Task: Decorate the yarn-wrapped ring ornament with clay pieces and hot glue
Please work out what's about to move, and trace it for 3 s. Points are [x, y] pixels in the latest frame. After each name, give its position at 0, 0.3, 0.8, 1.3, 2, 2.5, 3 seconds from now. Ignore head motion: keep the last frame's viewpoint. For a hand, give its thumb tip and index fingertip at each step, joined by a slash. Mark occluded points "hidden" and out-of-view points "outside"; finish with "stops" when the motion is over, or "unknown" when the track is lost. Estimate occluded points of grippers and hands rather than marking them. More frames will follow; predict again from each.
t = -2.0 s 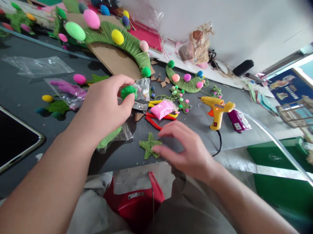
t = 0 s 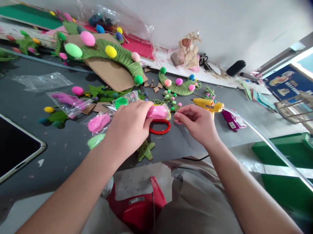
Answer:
clear bag of pink clay: [159, 112] [162, 112] [162, 111] [163, 110] [163, 110] [165, 112] [169, 116]
left hand: [147, 116]/[153, 111] [148, 114]/[157, 108] [149, 114]/[157, 105] [149, 114]/[156, 104] [150, 115]/[157, 105] [152, 115]/[160, 106] [156, 117]/[165, 110]
right hand: [175, 114]/[177, 115] [176, 114]/[175, 116] [180, 112]/[178, 111] [179, 115]/[179, 116] [178, 117]/[179, 115] [179, 117]/[180, 117] [179, 120]/[177, 114]

